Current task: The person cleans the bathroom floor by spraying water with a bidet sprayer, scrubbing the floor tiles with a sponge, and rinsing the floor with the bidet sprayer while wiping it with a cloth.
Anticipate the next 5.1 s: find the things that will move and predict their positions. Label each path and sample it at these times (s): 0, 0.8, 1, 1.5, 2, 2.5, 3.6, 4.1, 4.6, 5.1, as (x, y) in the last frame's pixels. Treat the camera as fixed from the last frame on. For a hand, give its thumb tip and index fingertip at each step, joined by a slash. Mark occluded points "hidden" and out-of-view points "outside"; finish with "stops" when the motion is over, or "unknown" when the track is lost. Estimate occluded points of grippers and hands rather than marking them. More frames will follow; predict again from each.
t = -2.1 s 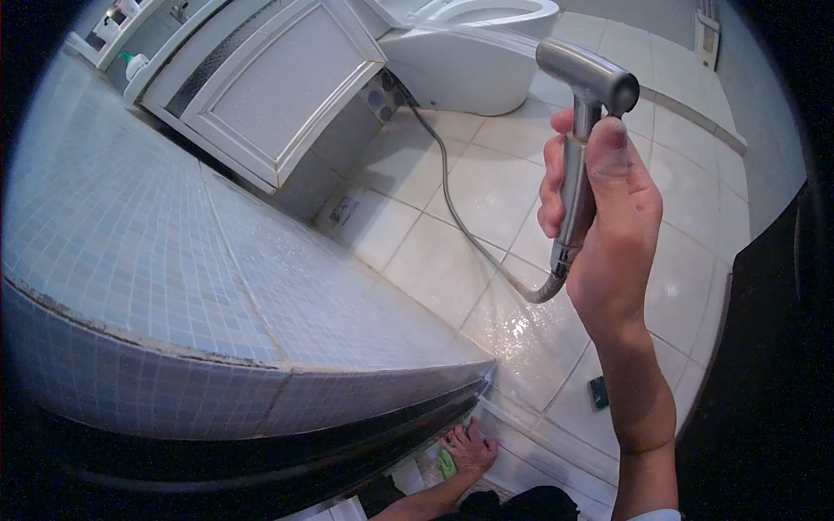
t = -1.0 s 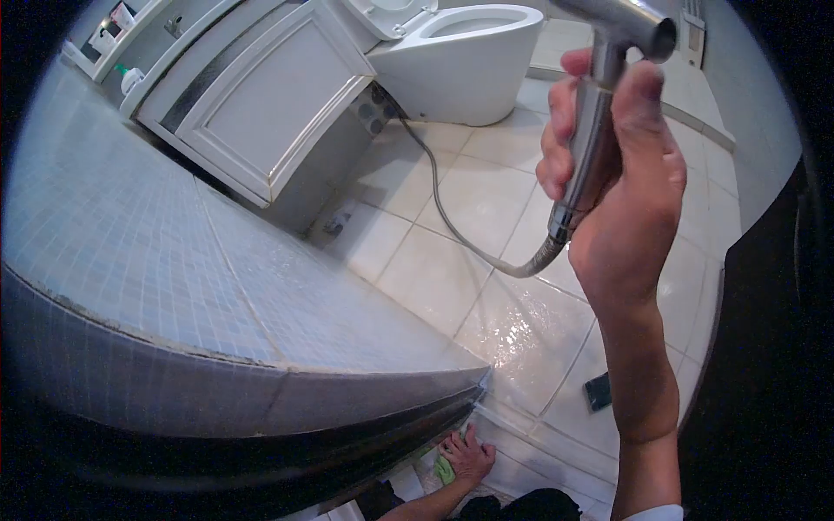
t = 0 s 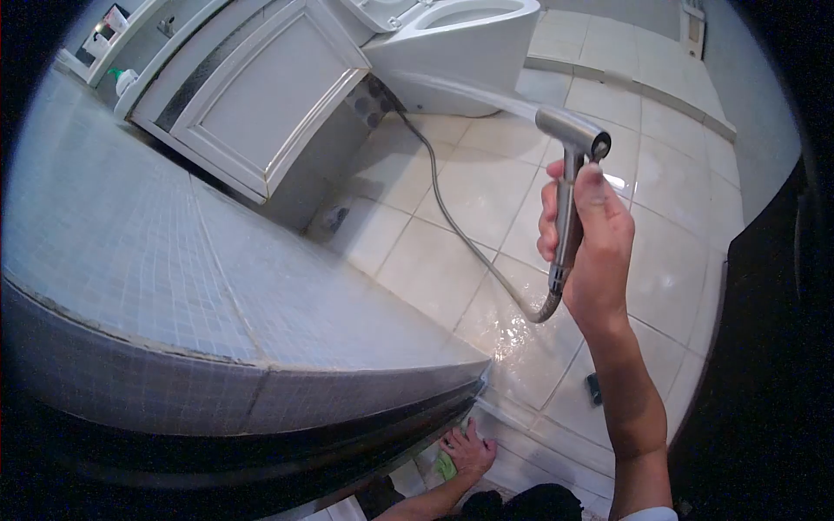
chrome bidet sprayer with hose: (568, 195) (571, 239) (573, 246) (669, 319) (666, 343) (658, 333) (643, 305) (648, 290) (643, 245) (679, 244)
left hand: (487, 440)/(470, 421) (487, 438)/(471, 419) (487, 438)/(471, 420) (531, 373)/(538, 376) (486, 261)/(486, 242) (548, 267)/(544, 245) (533, 279)/(531, 258) (546, 308)/(548, 290) (542, 321)/(545, 308) (493, 345)/(497, 337)
right hand: (596, 161)/(552, 178) (585, 215)/(559, 221) (591, 219)/(563, 226) (705, 298)/(673, 288) (699, 322)/(672, 311) (686, 306)/(657, 304) (670, 278)/(639, 276) (672, 264)/(643, 260) (671, 221)/(633, 220) (716, 206)/(679, 210)

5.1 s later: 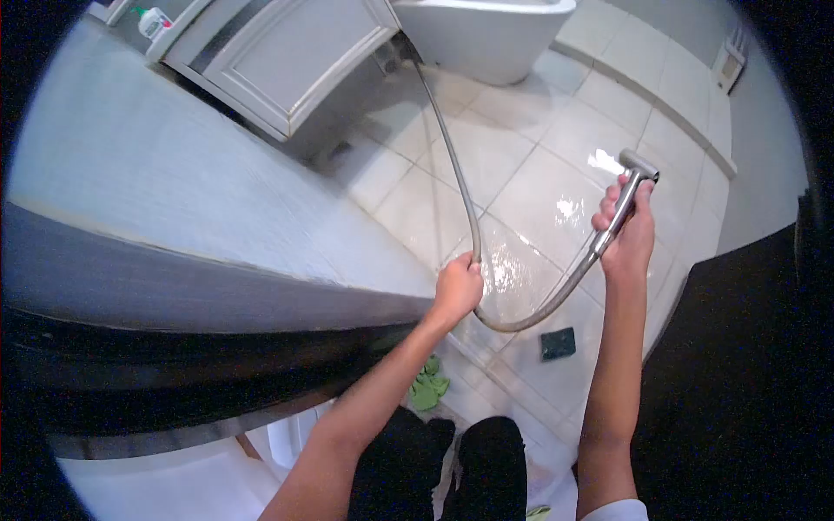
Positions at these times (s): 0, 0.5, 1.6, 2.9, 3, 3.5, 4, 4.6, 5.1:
chrome bidet sprayer with hose: (623, 204) (650, 218) (663, 234) (695, 225) (698, 226) (694, 225) (691, 216) (685, 223) (682, 229)
left hand: (472, 263)/(475, 260) (491, 274)/(496, 273) (503, 261)/(503, 263) (528, 268)/(523, 273) (528, 267)/(523, 272) (529, 274)/(524, 279) stops
right hand: (651, 180)/(622, 178) (677, 202)/(650, 188) (689, 211)/(666, 196) (718, 207)/(698, 201) (723, 217)/(703, 208) (720, 217)/(699, 204) (717, 204)/(695, 194) (709, 210)/(688, 202) (704, 219)/(685, 209)

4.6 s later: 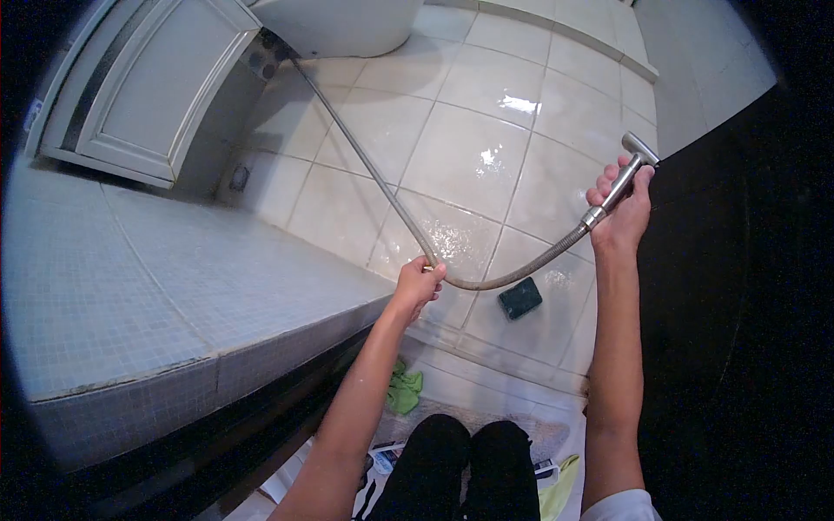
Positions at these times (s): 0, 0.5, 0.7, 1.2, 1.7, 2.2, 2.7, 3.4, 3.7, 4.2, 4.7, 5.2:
chrome bidet sprayer with hose: (620, 182) (617, 188) (619, 191) (625, 193) (621, 183) (619, 178) (615, 174) (618, 178) (621, 178) (660, 218) (667, 236) (670, 260)
right hand: (651, 168)/(621, 159) (646, 174)/(619, 166) (647, 176)/(621, 169) (655, 187)/(629, 174) (650, 173)/(624, 161) (648, 167)/(623, 156) (642, 154)/(618, 149) (642, 155)/(616, 153) (651, 162)/(624, 153) (694, 208)/(673, 195) (699, 227)/(681, 216) (704, 247)/(689, 239)

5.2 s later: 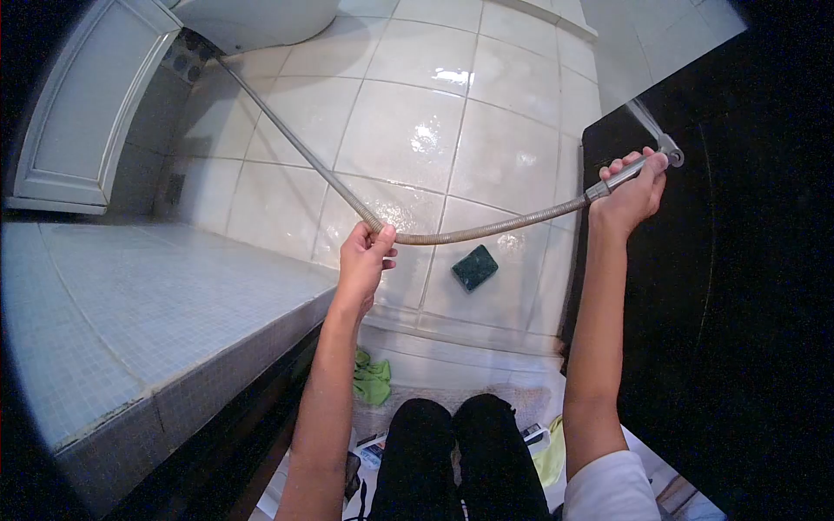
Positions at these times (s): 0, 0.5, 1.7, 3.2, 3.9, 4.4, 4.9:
chrome bidet sprayer with hose: (629, 171) (628, 176) (605, 135) (561, 227) (446, 284) (414, 267) (391, 291)
left hand: (392, 225)/(389, 231) (392, 226)/(390, 232) (391, 231)/(388, 236) (380, 241)/(376, 245) (356, 259)/(346, 257) (357, 245)/(359, 246) (337, 238)/(346, 239)
right hand: (663, 155)/(645, 152) (660, 160)/(644, 156) (641, 119)/(615, 109) (584, 207)/(562, 207) (458, 260)/(439, 270) (413, 263)/(406, 272) (391, 295)/(387, 284)

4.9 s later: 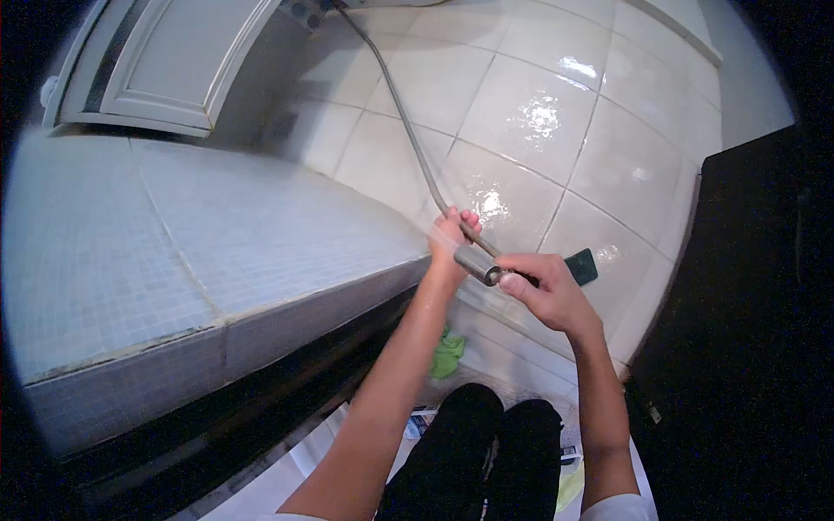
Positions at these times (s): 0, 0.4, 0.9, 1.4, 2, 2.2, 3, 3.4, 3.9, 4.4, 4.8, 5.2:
chrome bidet sprayer with hose: (496, 274) (531, 199) (497, 156) (528, 154) (547, 164) (544, 168) (514, 179) (538, 169) (519, 175) (496, 181) (486, 199) (537, 209)
left hand: (453, 206)/(461, 209) (477, 223)/(475, 218) (478, 223)/(478, 219) (483, 227)/(481, 221) (498, 230)/(502, 224) (500, 230)/(504, 224) (502, 233)/(506, 227) (497, 227)/(500, 225) (495, 231)/(499, 227) (500, 232)/(499, 230) (501, 235)/(500, 231) (496, 226)/(498, 230)
right hand: (502, 279)/(498, 266) (521, 203)/(521, 198) (501, 141)/(473, 142) (536, 136)/(508, 134) (566, 138)/(533, 138) (565, 137)/(533, 139) (532, 150)/(498, 159) (556, 140)/(520, 146) (537, 142)/(502, 151) (518, 150)/(476, 161) (505, 161)/(465, 180) (562, 174)/(519, 182)

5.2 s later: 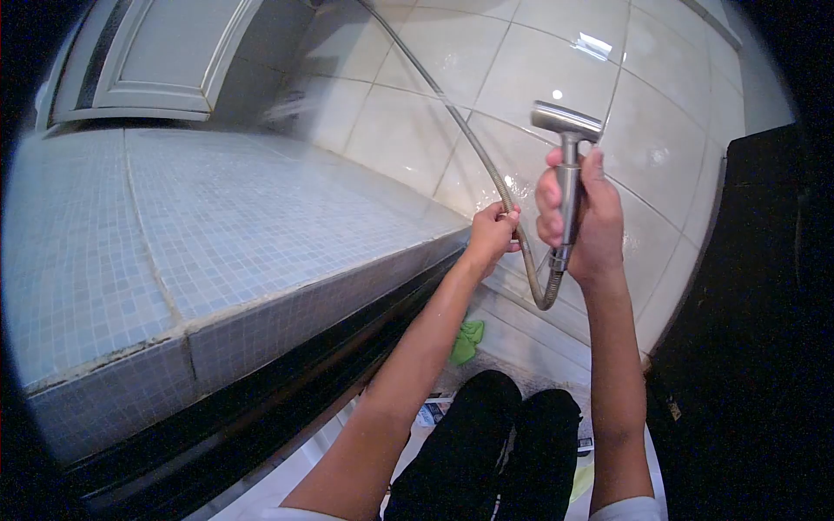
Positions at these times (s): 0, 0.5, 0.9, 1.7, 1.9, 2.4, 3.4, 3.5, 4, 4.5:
chrome bidet sprayer with hose: (567, 189) (615, 223) (613, 222) (623, 187) (619, 178) (564, 179) (555, 232) (561, 245) (590, 263) (578, 225)
left hand: (519, 206)/(521, 210) (515, 211)/(516, 213) (515, 211)/(515, 214) (512, 209)/(511, 213) (509, 207)/(507, 211) (511, 211)/(509, 210) (502, 212)/(500, 214) (504, 211)/(500, 213) (508, 212)/(508, 213) (516, 194)/(523, 200)
right hand: (600, 150)/(551, 157) (641, 190)/(602, 202) (635, 189)/(596, 204) (643, 159)/(601, 158) (657, 159)/(604, 142) (601, 149)/(544, 146) (579, 207)/(536, 224) (579, 218)/(540, 235) (639, 258)/(575, 253) (587, 230)/(579, 229)

